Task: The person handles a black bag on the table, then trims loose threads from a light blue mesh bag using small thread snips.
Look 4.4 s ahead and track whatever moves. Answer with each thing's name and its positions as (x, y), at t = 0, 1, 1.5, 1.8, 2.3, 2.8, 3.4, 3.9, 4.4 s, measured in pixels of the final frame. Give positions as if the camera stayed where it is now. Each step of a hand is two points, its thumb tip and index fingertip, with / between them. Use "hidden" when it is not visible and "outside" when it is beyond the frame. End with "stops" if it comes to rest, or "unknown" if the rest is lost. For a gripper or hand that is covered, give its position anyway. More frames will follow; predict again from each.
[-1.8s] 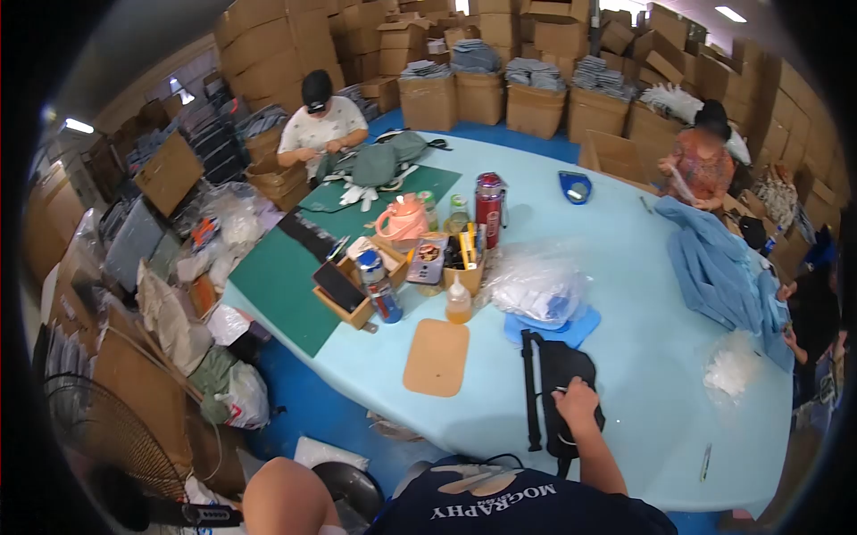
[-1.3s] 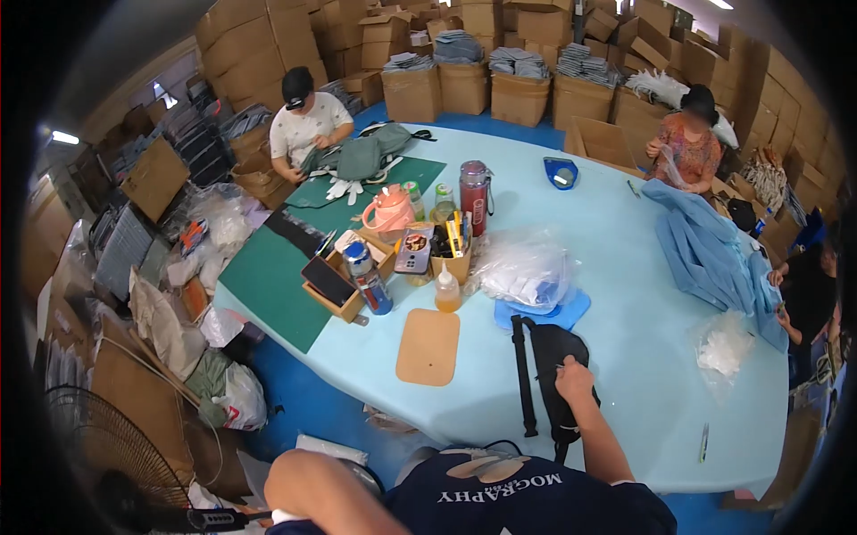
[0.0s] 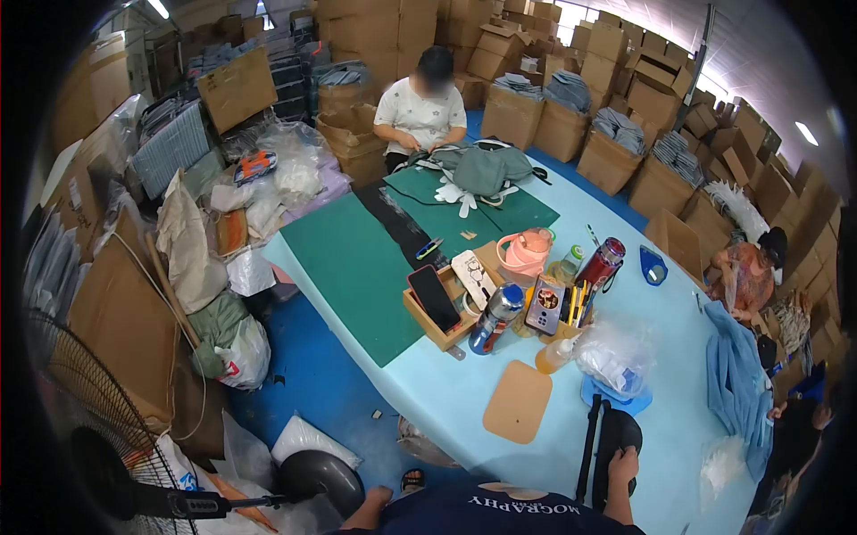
black waist bag: (616, 448) (618, 448) (619, 447) (621, 447) (661, 477) (656, 517) (655, 498) (648, 487) (645, 488)
left hand: (390, 492)/(386, 494) (390, 367)/(375, 369) (389, 366)/(376, 371) (393, 362)/(377, 370) (386, 371)/(377, 372) (420, 499)/(412, 501) (427, 506)/(421, 503) (437, 435)/(414, 433) (473, 432)/(454, 418)
right hand: (619, 452)/(626, 452) (611, 457)/(626, 455) (617, 457)/(626, 454) (627, 451)/(633, 447) (675, 485)/(677, 484) (674, 518)/(676, 518) (669, 495)/(676, 490) (655, 483)/(661, 480) (647, 488)/(659, 487)

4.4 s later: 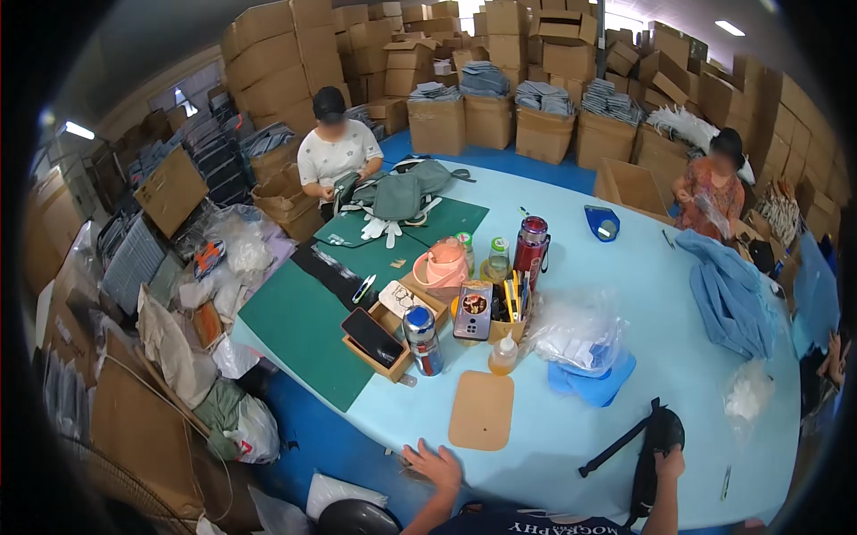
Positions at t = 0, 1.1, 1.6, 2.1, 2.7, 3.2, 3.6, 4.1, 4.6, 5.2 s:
black waist bag: (657, 455) (665, 460) (737, 512) hidden hidden hidden (784, 443) stops
clear plastic bag of white pieces: (747, 393) (747, 393) (747, 393) (747, 393) (747, 393) (747, 393) (747, 393) (747, 393) (747, 393) (737, 427)
left hand: (442, 450)/(419, 442) (493, 479)/(472, 465) (664, 517)/(668, 504) unknown
right hand: (659, 454)/(674, 449) (677, 455)/(685, 449) (744, 522)/(747, 521) unknown

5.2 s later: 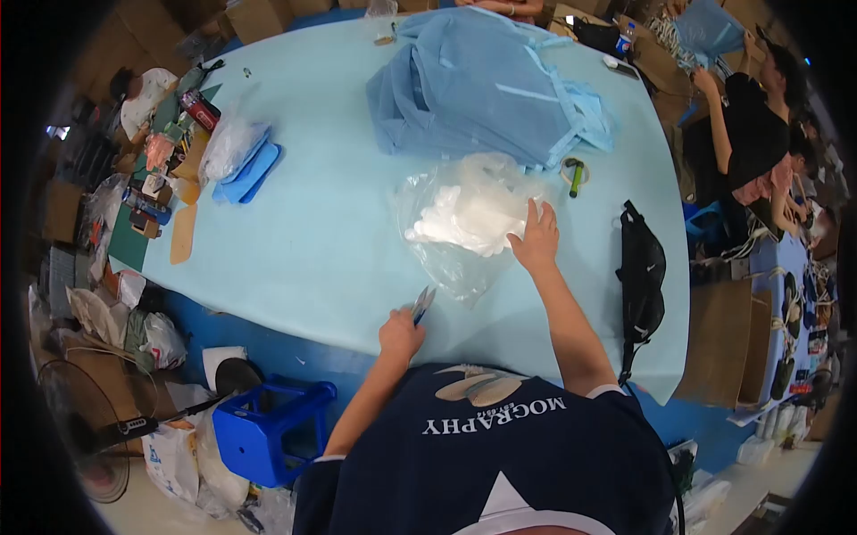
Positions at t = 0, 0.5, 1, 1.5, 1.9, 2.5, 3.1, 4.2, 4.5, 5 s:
small thread snips: (422, 305) (377, 304) (490, 288) (541, 301) (511, 316) (500, 325) (513, 326) (571, 313) stops
clear plastic bag of white pieces: (471, 217) (432, 233) (425, 254) (418, 252) (360, 241) (271, 212) (277, 218) stops
left hand: (416, 328)/(407, 319) (376, 311)/(376, 313) (494, 319)/(488, 312) (488, 293)/(474, 255) (369, 274)/(381, 255) (282, 232)/(281, 213) (445, 276)/(441, 254) (445, 276)/(444, 256) (536, 226)/(543, 198) (513, 261)/(509, 237)
right hand: (514, 233)/(533, 201) (447, 275)/(454, 263) (483, 301)/(471, 304) (531, 303)/(519, 308) (500, 320)/(495, 324) (491, 327)/(488, 332) (514, 326)/(517, 320) (574, 318)/(579, 309) stops

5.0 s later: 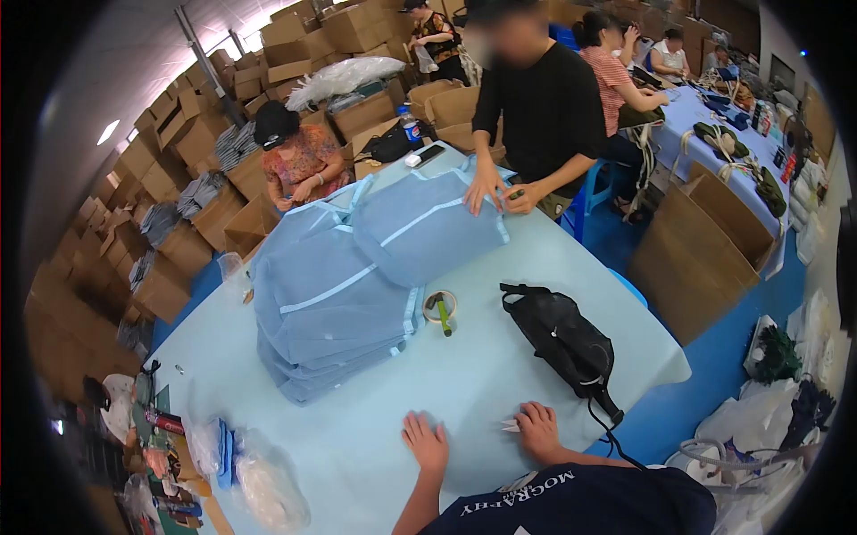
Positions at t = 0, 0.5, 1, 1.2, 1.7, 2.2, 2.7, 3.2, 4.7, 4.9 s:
small thread snips: (512, 425) (554, 391) (554, 390) (545, 389) (538, 390) (541, 391) (541, 391) hidden (539, 390) (540, 391)
left hand: (440, 424)/(421, 410) (437, 429)/(422, 418) (443, 435)/(428, 425) (443, 435)/(428, 425) (442, 420)/(420, 407) (405, 282)/(321, 254) outside unknown
right hand: (520, 426)/(518, 417) (557, 398)/(555, 393) (553, 397)/(553, 392) (545, 396)/(545, 390) (545, 400)/(545, 387) stops

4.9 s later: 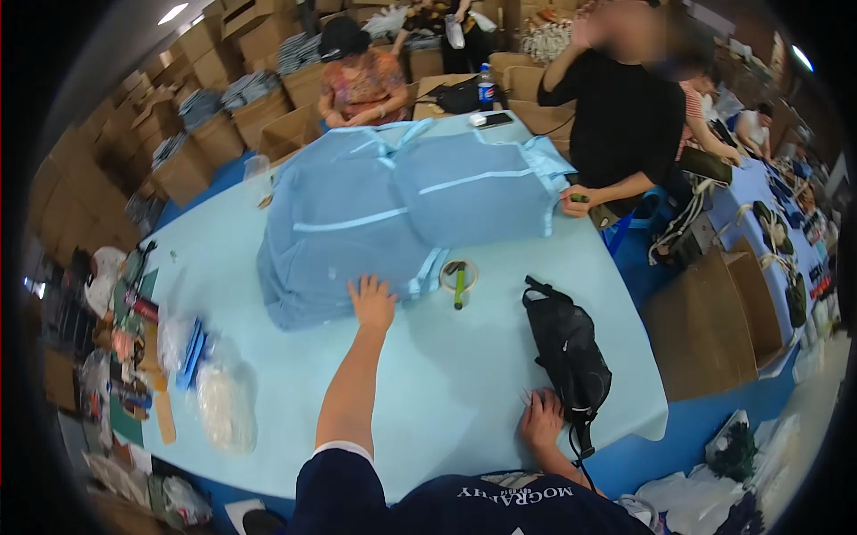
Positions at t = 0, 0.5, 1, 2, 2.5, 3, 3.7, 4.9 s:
small thread snips: (528, 400) (528, 401) (526, 398) (527, 398) (542, 411) (452, 461) (395, 460) (385, 460)
light blue mesh bag: (344, 227) (354, 212) (348, 219) (335, 351) (337, 367) (337, 360) (341, 363) (347, 358)
left hand: (392, 299)/(385, 282) (335, 259)/(333, 270) (366, 287)/(363, 282) (350, 462)/(345, 451) (359, 481)/(353, 474) (369, 458)/(375, 461) (377, 468)/(372, 462) (374, 468)/(373, 468)
right hand: (531, 409)/(537, 393) (529, 410)/(536, 394) (529, 409)/(536, 393) (530, 407)/(536, 396) (532, 415)/(543, 412) (448, 466)/(450, 461) (401, 467)/(398, 452) (394, 463)/(393, 457)

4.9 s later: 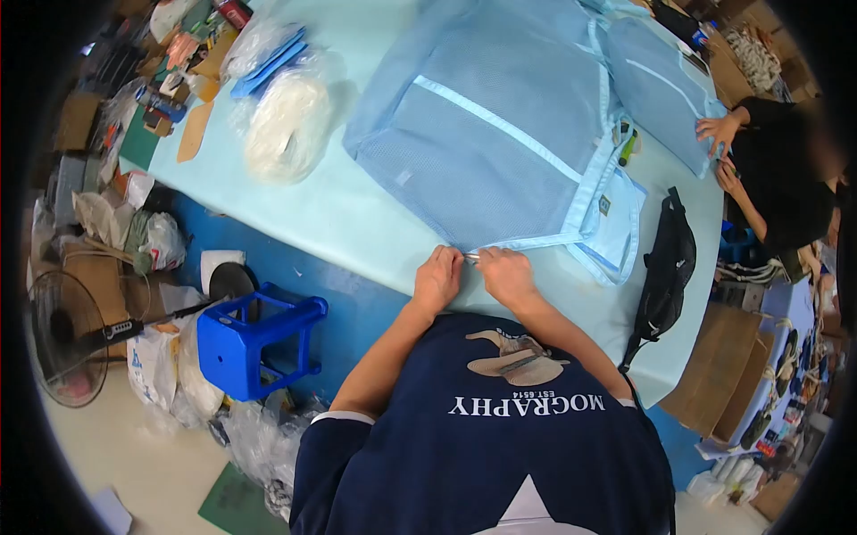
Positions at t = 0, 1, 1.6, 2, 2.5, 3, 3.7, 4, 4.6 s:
black waist bag: (668, 270) (668, 270) (668, 270) (668, 270) (668, 270) (668, 270) (668, 270) (670, 271) (705, 302)
small thread snips: (475, 257) (492, 286) (485, 291) (517, 368) (582, 379) (599, 385) (675, 335) (666, 278) (723, 306)
dark blue plastic stool: (254, 344) (254, 344) (282, 326) (332, 329) (407, 343) (402, 351) (371, 329) stops
left hand: (461, 260)/(457, 259) (232, 363)/(250, 358) (262, 351)/(272, 343) (342, 350)/(350, 342) (429, 356)/(435, 352) (428, 368)/(436, 365) (520, 359)/(517, 356) (581, 381)/(577, 368) (675, 398)/(679, 375)
right hand: (484, 266)/(486, 258) (494, 282)/(493, 277) (491, 290)/(489, 286) (525, 366)/(528, 366) (581, 392)/(583, 390) (603, 384)/(602, 383) (668, 335)/(678, 338) (663, 287)/(672, 286) (725, 306)/(726, 303)

